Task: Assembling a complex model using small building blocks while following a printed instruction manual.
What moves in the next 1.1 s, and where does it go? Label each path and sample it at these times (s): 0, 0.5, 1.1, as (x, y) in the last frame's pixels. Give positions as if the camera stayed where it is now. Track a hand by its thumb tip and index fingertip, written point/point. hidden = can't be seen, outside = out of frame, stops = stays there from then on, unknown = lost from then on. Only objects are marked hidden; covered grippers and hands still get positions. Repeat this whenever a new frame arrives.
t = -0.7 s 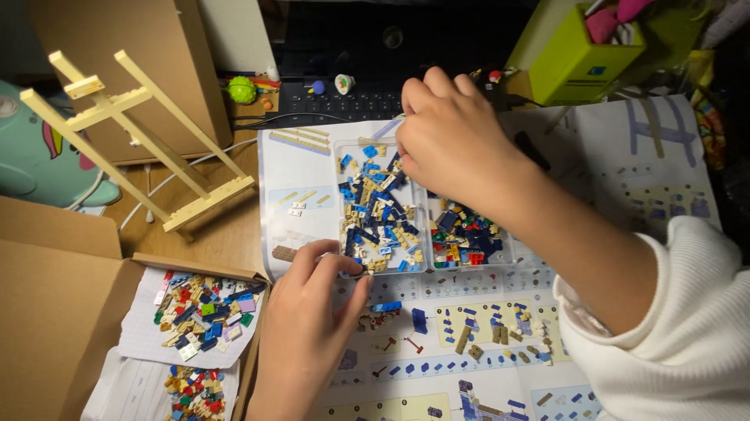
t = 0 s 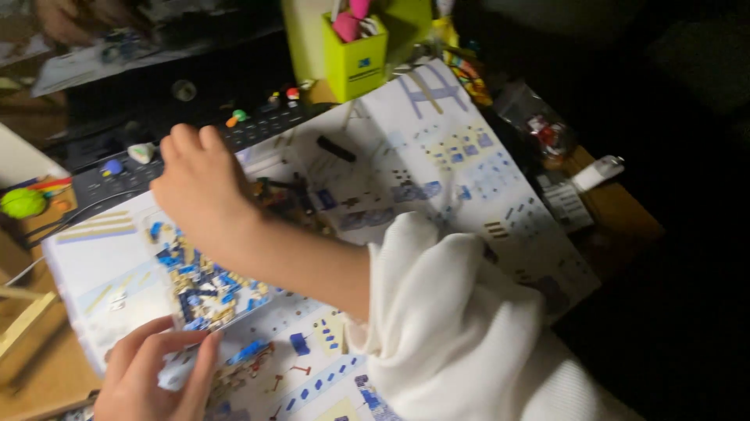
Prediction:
right hand: (178, 187)/(174, 184) (169, 183)/(156, 181) (170, 192)/(172, 199)

